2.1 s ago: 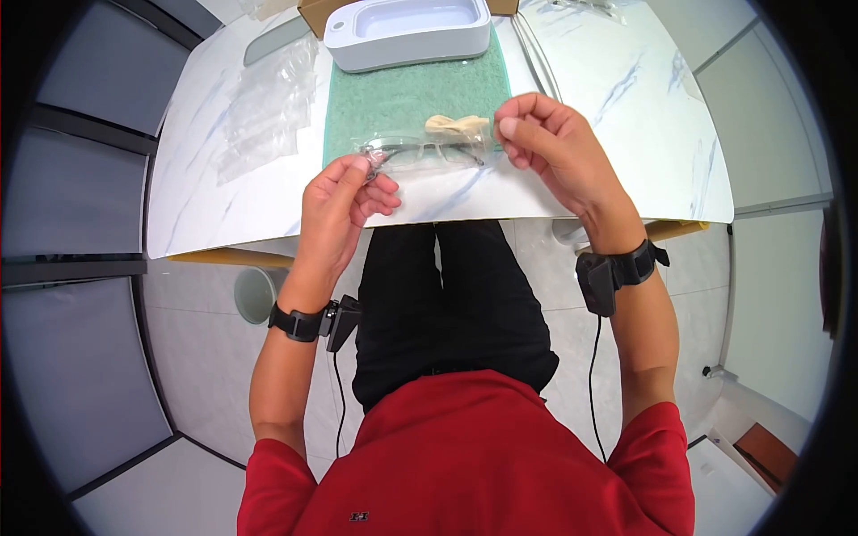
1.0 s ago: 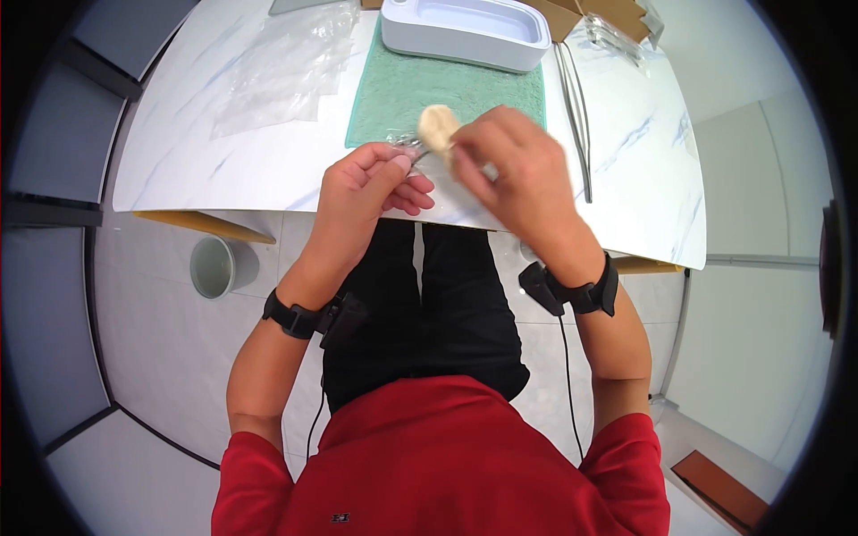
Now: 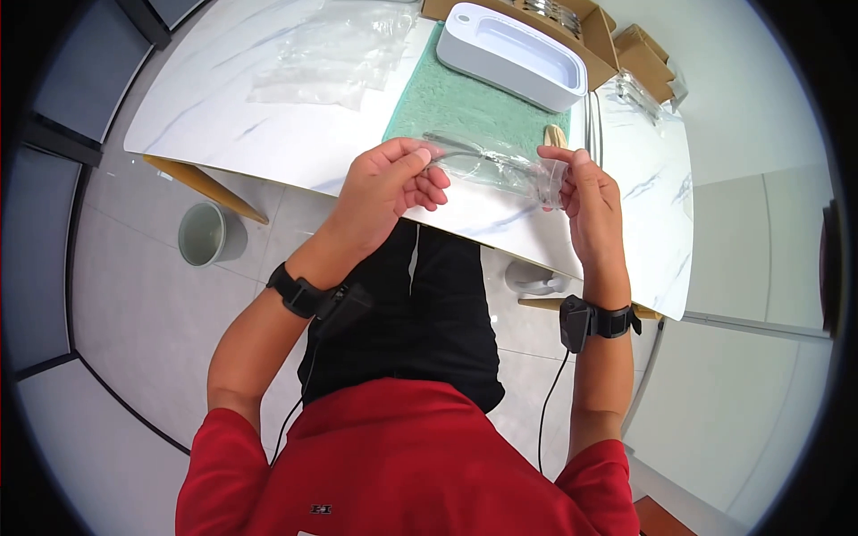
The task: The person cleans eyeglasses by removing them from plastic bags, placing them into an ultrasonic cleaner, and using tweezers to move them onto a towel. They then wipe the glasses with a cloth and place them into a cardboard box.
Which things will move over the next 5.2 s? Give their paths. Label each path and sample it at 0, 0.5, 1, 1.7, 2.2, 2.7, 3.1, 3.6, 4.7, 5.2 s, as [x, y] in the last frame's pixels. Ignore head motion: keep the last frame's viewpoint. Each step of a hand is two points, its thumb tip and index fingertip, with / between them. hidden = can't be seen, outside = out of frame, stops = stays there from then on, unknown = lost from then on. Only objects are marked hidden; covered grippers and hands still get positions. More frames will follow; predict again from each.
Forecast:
eyeglasses in clear plastic bag: [491, 161] [489, 166] [491, 166] [500, 177] [508, 183] [501, 186] [499, 187] [501, 186] [647, 121] [642, 119]
left hand: [422, 152]/[442, 154] [424, 155]/[443, 156] [427, 159]/[445, 160] [438, 163]/[450, 166] [448, 161]/[456, 168] [437, 159]/[442, 164] [450, 167]/[452, 170] [447, 182]/[447, 178] [447, 201]/[461, 178] [450, 196]/[458, 175]
right hand: [561, 158]/[541, 152] [556, 170]/[547, 157] [566, 179]/[561, 158] [543, 204]/[544, 181] [559, 205]/[558, 187] [561, 206]/[559, 191] [559, 205]/[553, 194] [549, 212]/[552, 192] [666, 137]/[664, 136] [669, 136]/[683, 143]

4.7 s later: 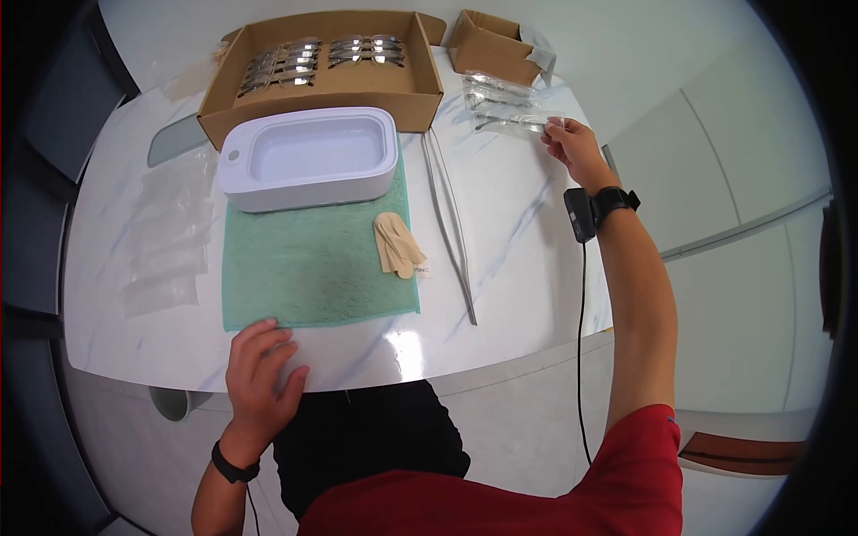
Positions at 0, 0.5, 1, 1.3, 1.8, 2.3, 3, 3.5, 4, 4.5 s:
beige wiping cloth: [397, 245] [397, 245] [397, 245] [390, 253] [377, 296] stops
long metal tweezers: [449, 221] [449, 221] [449, 221] [449, 221] [449, 221] [460, 211] [425, 53] [331, 71] [331, 62] [314, 62]
left hand: [297, 366]/[292, 349] [295, 365]/[286, 349] [296, 368]/[283, 358] [286, 372]/[275, 368] [284, 373]/[272, 370] [278, 375]/[267, 376] [285, 378]/[276, 379] [294, 375]/[284, 375] [291, 377]/[282, 374] [289, 380]/[281, 378]
right hand: [546, 125]/[545, 123] [552, 120]/[572, 116] [387, 269]/[384, 233] [383, 263]/[370, 249] [444, 251]/[448, 219] [458, 251]/[474, 224] [492, 136]/[492, 115] [387, 70]/[383, 59] [376, 65]/[375, 52] [350, 61]/[350, 51]

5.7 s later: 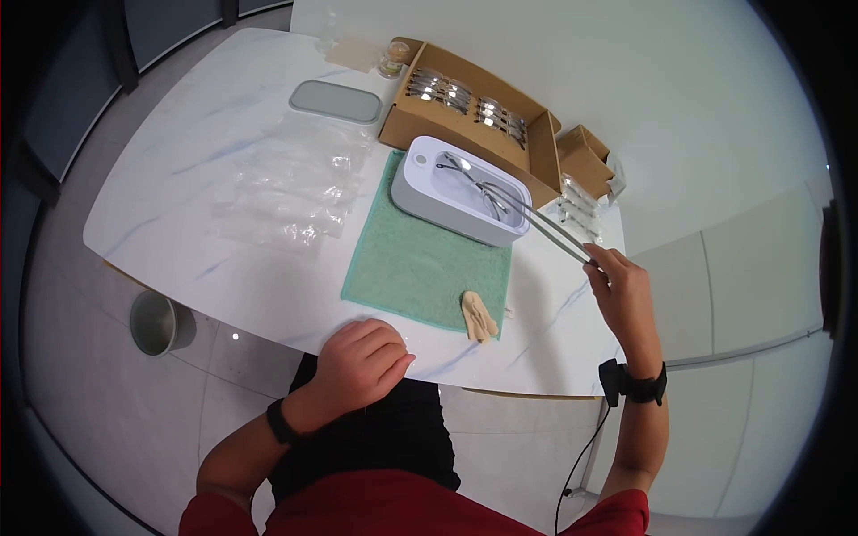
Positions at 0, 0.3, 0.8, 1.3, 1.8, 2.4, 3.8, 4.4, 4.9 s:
long metal tweezers: [543, 224] [585, 222] [559, 255] [536, 261] stops
left hand: [407, 357]/[400, 356] [405, 356]/[400, 357] [405, 355]/[399, 358] [409, 312]/[424, 279] [409, 200]/[423, 159] [409, 193]/[429, 164] [408, 194]/[417, 158] [421, 278]/[454, 238] [363, 307]/[382, 276]
right hand: [591, 267]/[591, 249] [613, 269]/[616, 248] [562, 288]/[566, 279] [545, 282]/[546, 276] [542, 287]/[543, 282] [539, 289]/[543, 282] [540, 290]/[540, 284] [545, 288]/[544, 282] [558, 285]/[558, 277]

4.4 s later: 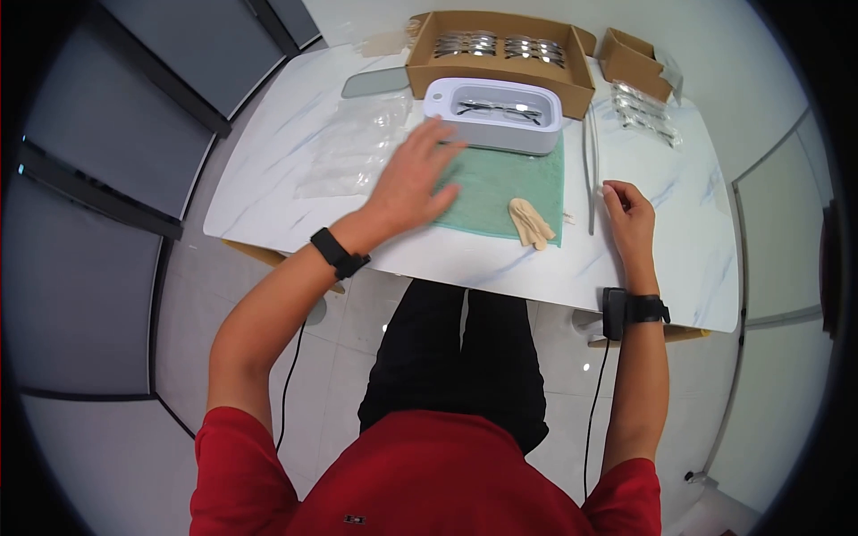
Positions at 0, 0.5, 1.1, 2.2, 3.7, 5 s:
beige wiping cloth: [530, 224] [530, 224] [530, 224] [545, 226] [550, 234] [550, 234]
left hand: [451, 187]/[463, 143] [410, 224]/[415, 192] [378, 200]/[375, 173] [378, 202]/[373, 179] stops
right hand: [606, 188]/[606, 185] [618, 182]/[620, 176] [550, 217]/[553, 196] [548, 226]/[550, 220] [581, 207]/[596, 178] [579, 213]/[592, 186]

